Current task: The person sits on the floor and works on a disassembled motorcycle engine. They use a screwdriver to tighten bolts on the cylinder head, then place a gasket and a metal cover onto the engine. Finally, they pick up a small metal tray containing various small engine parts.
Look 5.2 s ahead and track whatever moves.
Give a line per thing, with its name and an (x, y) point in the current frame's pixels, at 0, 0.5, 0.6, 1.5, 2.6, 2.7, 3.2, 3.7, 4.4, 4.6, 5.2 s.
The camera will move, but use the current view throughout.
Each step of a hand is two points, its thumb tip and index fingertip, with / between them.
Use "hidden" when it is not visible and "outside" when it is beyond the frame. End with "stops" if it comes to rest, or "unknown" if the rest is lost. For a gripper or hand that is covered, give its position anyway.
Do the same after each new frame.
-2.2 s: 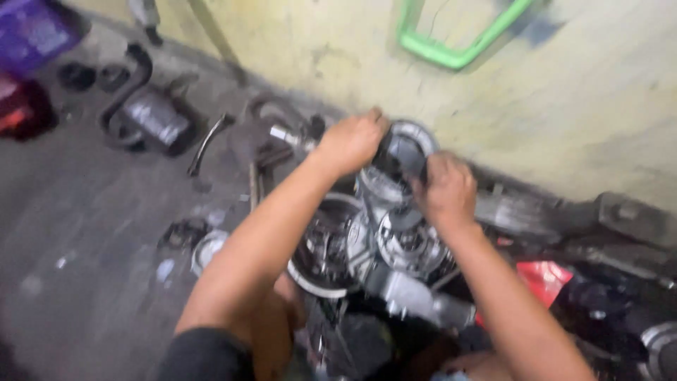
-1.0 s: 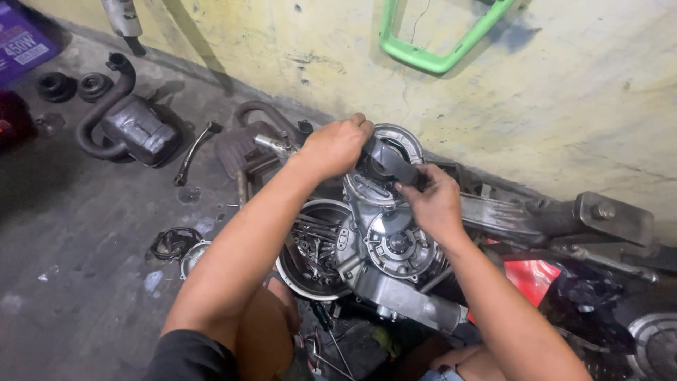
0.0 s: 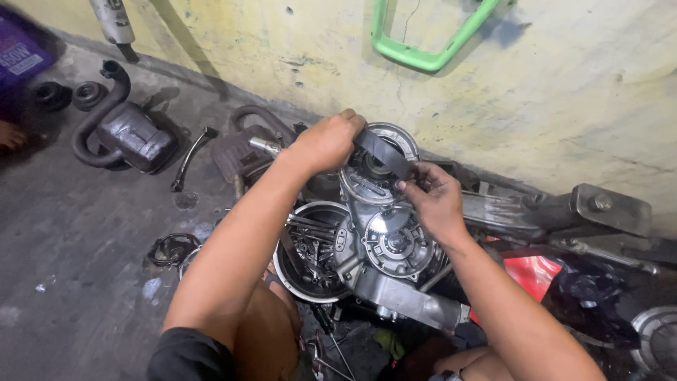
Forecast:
curved brake shoe: (385, 153) (387, 157) (388, 158) (387, 158) (384, 143) (384, 146) (385, 154) (384, 166) (380, 177) (385, 163) (386, 158)
left hand: (345, 140)/(352, 133) (346, 136)/(354, 134) (347, 138)/(353, 134) (347, 143)/(352, 136) (347, 157)/(351, 139) (344, 158)/(347, 142) (345, 159)/(347, 146) (343, 160)/(351, 148) (344, 158)/(358, 144) (341, 153)/(349, 145) (344, 151)/(355, 141)
right hand: (398, 186)/(405, 169) (401, 185)/(408, 176) (402, 185)/(408, 175) (399, 181)/(408, 168) (401, 168)/(409, 165) (403, 165)/(409, 163) (403, 174)/(406, 157) (400, 185)/(403, 162) (399, 198)/(401, 180) (396, 187)/(406, 166) (395, 181)/(407, 166)

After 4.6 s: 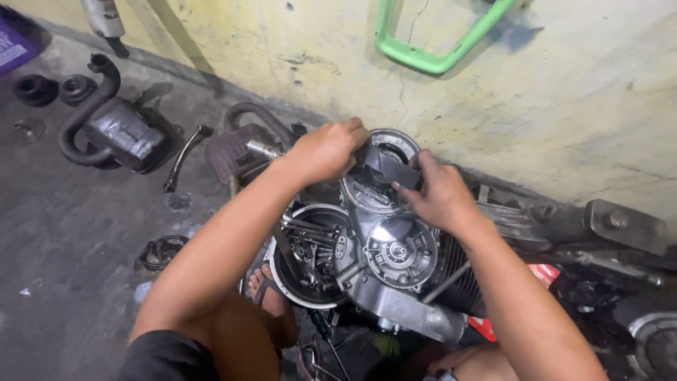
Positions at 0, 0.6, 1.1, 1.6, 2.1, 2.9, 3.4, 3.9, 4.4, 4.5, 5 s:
curved brake shoe: (390, 167) (391, 162) (386, 174) (381, 180) (374, 188) (371, 181) (382, 158) (394, 145) (391, 143) stops
left hand: (345, 156)/(353, 148) (348, 154)/(360, 143) (347, 150)/(356, 149) (344, 157)/(362, 151) (346, 160)/(357, 158) (347, 163)/(351, 160) (345, 149)/(362, 128) (357, 142)/(361, 141) (373, 123)/(367, 140) (372, 123)/(358, 137) (374, 140)/(354, 142)
right hand: (401, 192)/(412, 171) (400, 187)/(413, 171) (397, 194)/(406, 178) (401, 199)/(401, 177) (400, 200)/(398, 186) (394, 188)/(395, 186) (397, 189)/(411, 173) (404, 174)/(414, 166) (393, 177)/(412, 171) (394, 175)/(412, 166) (397, 179)/(411, 165)

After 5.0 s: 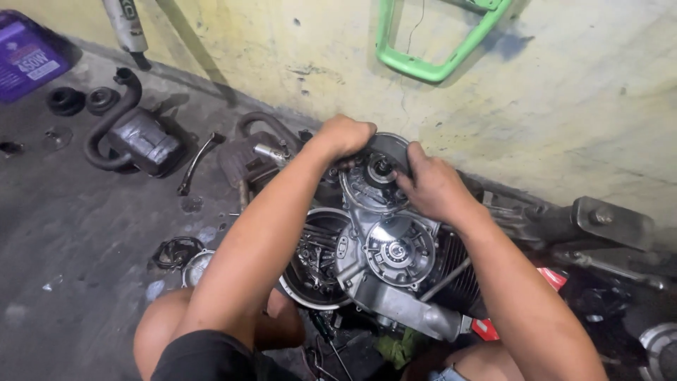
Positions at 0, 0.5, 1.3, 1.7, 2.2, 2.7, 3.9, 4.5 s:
curved brake shoe: (390, 147) (391, 156) (387, 183) (380, 196) stops
left hand: (376, 142)/(358, 145) (364, 135)/(360, 138) (367, 148)/(361, 156) (362, 162)/(357, 160) (364, 167)/(362, 160) (360, 168)/(360, 161) (361, 170)/(355, 165) (362, 154)/(344, 158)
right hand: (399, 179)/(412, 166) (405, 184)/(414, 166) (409, 202)/(414, 185) (405, 207)/(412, 194) (406, 196)/(408, 189) (396, 207)/(408, 191) (394, 209)/(400, 189) (399, 173)/(423, 184)

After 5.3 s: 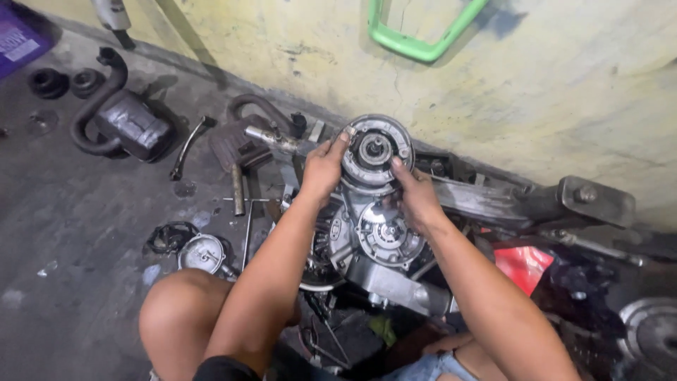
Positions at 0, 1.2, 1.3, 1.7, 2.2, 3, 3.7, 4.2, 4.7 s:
left hand: (348, 136)/(336, 146) (341, 126)/(341, 140) (331, 138)/(331, 147) (339, 148)/(344, 157) (345, 127)/(337, 137) (350, 131)/(342, 135) (374, 174)/(361, 169) (374, 202)/(356, 198) (353, 261)/(350, 252)
right hand: (393, 160)/(391, 175) (394, 139)/(388, 158) (397, 154)/(389, 173) (399, 160)/(391, 173) (391, 157)/(386, 172) (407, 136)/(397, 154) (400, 167)/(390, 176) (403, 182)/(392, 196) (355, 260)/(360, 254)

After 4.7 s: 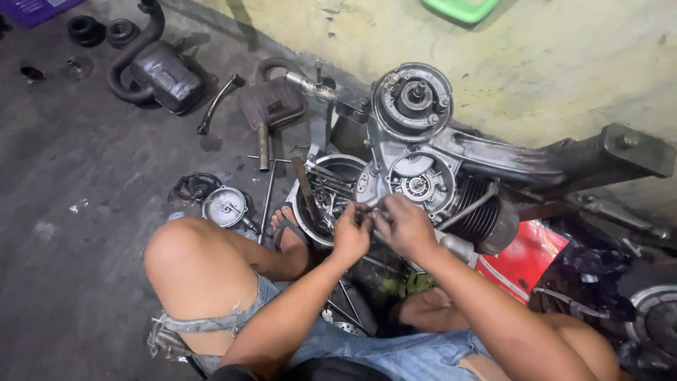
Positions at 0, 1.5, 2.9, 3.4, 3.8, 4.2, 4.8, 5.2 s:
round metal clutch assembly: hidden hidden (237, 242) (240, 227) (282, 208) (296, 231) (360, 237) (419, 232)
left hand: (371, 221)/(369, 212) (349, 180)/(342, 169) (233, 236)/(223, 243) (228, 226)/(228, 223) (227, 202)/(238, 179) (285, 192)/(278, 215) (347, 211)/(362, 216) (398, 244)/(388, 210)
right hand: (376, 217)/(382, 211) (368, 211)/(377, 210) (259, 236)/(263, 229) (232, 220)/(245, 216) (262, 204)/(274, 184) (293, 214)/(300, 207) (380, 223)/(375, 232) (451, 224)/(446, 220)

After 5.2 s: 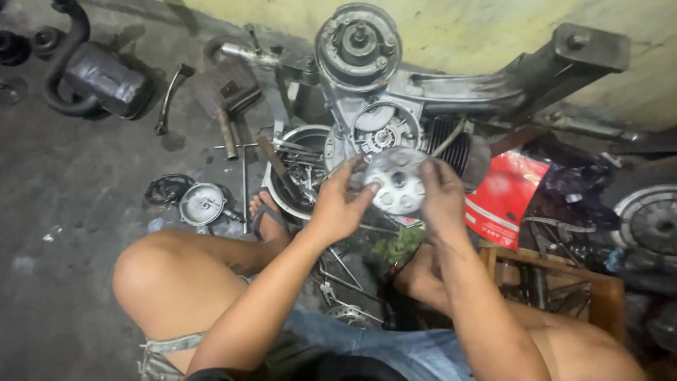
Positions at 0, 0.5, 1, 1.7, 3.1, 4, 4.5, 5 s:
round metal clutch assembly: (399, 181) (450, 170) (453, 175) (420, 158) stops
clear rectangular tray of small parts: hidden hidden hidden hidden (358, 199) (337, 248) (353, 235) (359, 241)
left hand: (376, 190)/(363, 159) (405, 188)/(406, 173) (406, 230)/(401, 230) (351, 248)/(347, 244) (304, 151)/(321, 155) (314, 244)/(333, 211) (331, 229)/(341, 215) (346, 234)/(359, 211)
right hand: (424, 163)/(420, 162) (477, 160)/(461, 164) (413, 188)/(441, 179) (388, 253)/(391, 254) (416, 176)/(409, 167) (374, 223)/(370, 200) (360, 206)/(355, 197) (365, 224)/(364, 201)

